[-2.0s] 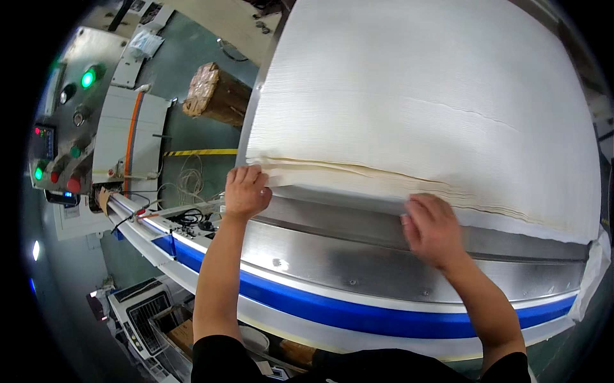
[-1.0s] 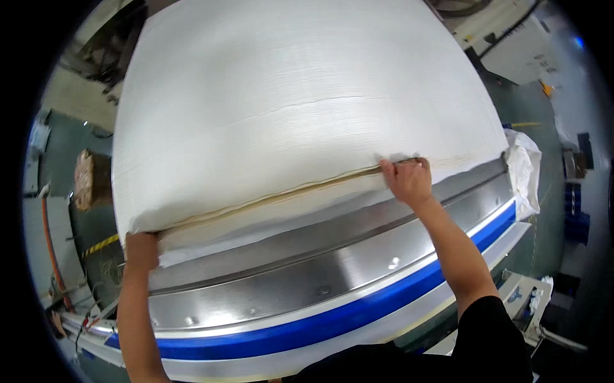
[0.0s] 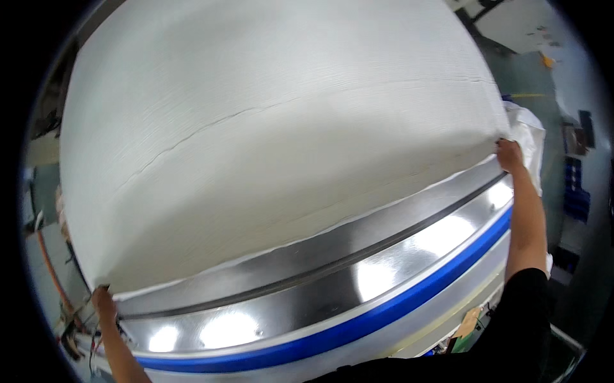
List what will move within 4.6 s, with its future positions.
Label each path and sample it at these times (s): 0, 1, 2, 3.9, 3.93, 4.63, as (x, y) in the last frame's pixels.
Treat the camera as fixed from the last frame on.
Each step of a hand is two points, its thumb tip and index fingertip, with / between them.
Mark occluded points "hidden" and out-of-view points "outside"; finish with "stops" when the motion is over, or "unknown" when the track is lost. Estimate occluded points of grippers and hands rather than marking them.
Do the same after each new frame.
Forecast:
white pleated filter paper strip: (307, 213) (331, 333) (328, 330) (204, 366) (204, 364) (197, 366)
left hand: (104, 293)/(104, 290) (171, 373)/(172, 369) (160, 339)/(153, 331) (289, 361)/(289, 358) (289, 362)/(289, 359) (287, 363)/(284, 352)
right hand: (500, 149)/(497, 144) (519, 232)/(516, 230) (480, 259)/(476, 253) (310, 353)/(305, 334) (308, 351)/(301, 331) (280, 332)/(280, 346)

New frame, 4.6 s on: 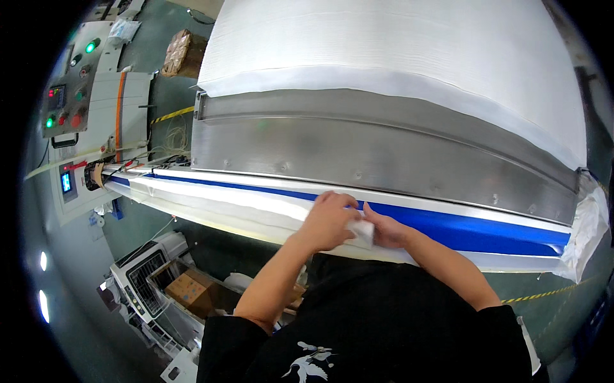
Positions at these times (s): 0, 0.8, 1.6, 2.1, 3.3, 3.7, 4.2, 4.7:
white pleated filter paper strip: (245, 206) (161, 189) (161, 189) hidden hidden hidden hidden hidden
white pleated filter paper strip: hidden (327, 69) (327, 69) (274, 78) (282, 80) (288, 82) (314, 95) (413, 122)
left hand: (351, 234)/(359, 218) (270, 135)/(263, 121) (263, 123)/(254, 110) (223, 88)/(214, 73) (226, 91)/(220, 79) (227, 97)/(221, 86) (217, 107)/(218, 88) (209, 101)/(211, 100)
right hand: (363, 203)/(345, 224) (337, 140)/(342, 144) (228, 67)/(234, 66) (229, 64)/(234, 63) (231, 62)/(237, 61) (230, 63)/(235, 62) (313, 75)/(326, 81) (527, 121)/(530, 140)

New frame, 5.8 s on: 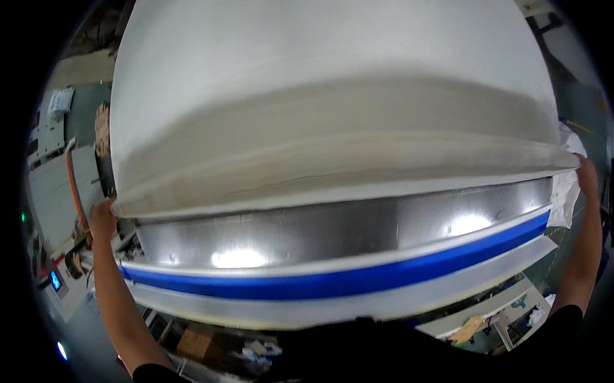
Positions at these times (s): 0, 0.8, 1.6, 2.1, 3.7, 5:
white pleated filter paper strip: (345, 172) (352, 275) (352, 270) (284, 266) (284, 266) hidden
left hand: (105, 210)/(110, 201) (173, 288)/(175, 287) (170, 252)/(168, 248) (183, 243)/(180, 236) (156, 191)/(138, 185) (148, 184)/(139, 175)
right hand: (578, 165)/(576, 153) (541, 244)/(542, 243) (506, 261)/(505, 249) (486, 249)/(489, 246) (141, 156)/(144, 152) (141, 158)/(144, 151)

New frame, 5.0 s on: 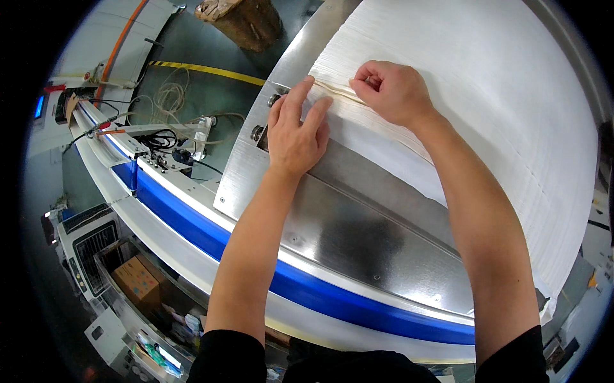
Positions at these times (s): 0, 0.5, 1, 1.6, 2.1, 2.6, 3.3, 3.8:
white pleated filter paper strip: (408, 155) (405, 154) (397, 157) (446, 210) (462, 233) (455, 242) (409, 298) (374, 315)
left hand: (318, 117)/(329, 99) (312, 131)/(319, 115) (310, 137)/(318, 117) (289, 129)/(305, 106) (227, 91)/(228, 89) (229, 89)/(232, 83) (182, 216)/(195, 206) (207, 256)/(203, 252)
right hand: (356, 85)/(362, 83) (355, 88)/(365, 85) (342, 83)/(364, 81) (523, 249)/(517, 259) (544, 279)/(538, 285) (540, 302)/(541, 298) (531, 341)/(533, 334) (506, 349)/(506, 349)

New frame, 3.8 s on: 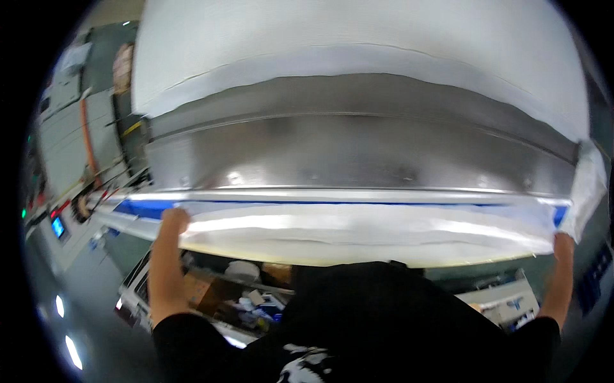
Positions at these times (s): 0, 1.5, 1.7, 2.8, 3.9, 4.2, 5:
white pleated filter paper strip: (365, 228) (276, 207) (276, 207) (276, 207) hidden hidden hidden
white pleated filter paper strip: hidden hidden hidden (202, 80) (194, 88) (216, 83) (404, 75)
left hand: (182, 225)/(182, 224) (205, 168)/(194, 158) (200, 139)/(190, 129) (196, 128)/(182, 117) (167, 112)/(158, 102) (166, 122)/(161, 112) (154, 117)/(154, 114)
right hand: (558, 237)/(558, 237) (484, 221)/(489, 216) (445, 190)/(451, 186) (162, 78)/(167, 73) (161, 77)/(167, 72) (163, 100)/(171, 96) (541, 101)/(542, 114)

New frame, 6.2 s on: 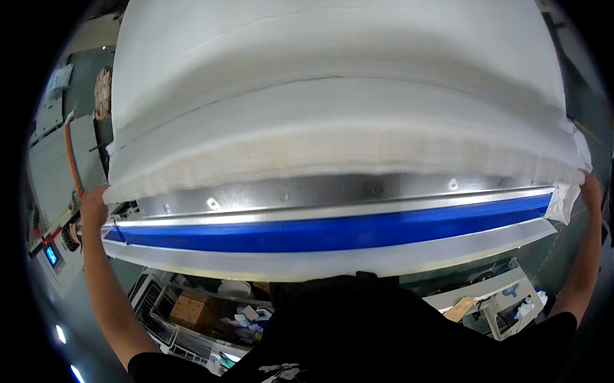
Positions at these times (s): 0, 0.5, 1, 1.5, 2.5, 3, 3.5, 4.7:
white pleated filter paper strip: (345, 153) (350, 243) (317, 237) (347, 235) (195, 251) (195, 251) (195, 251) hidden
white pleated filter paper strip: hidden hidden hidden hidden hidden (175, 112) (164, 119) (164, 123)
left hand: (100, 200)/(106, 188) (162, 257)/(163, 256) (140, 235)/(139, 238) (150, 213)/(149, 208) (177, 161)/(166, 152) (176, 162)/(166, 153) (136, 139)/(120, 130) (140, 141)/(128, 132)
right hand: (582, 182)/(580, 169) (543, 222)/(542, 221) (542, 228)/(542, 228) (507, 234)/(504, 223) (204, 134)/(211, 126) (134, 117)/(140, 111) (132, 112)/(138, 108) unknown

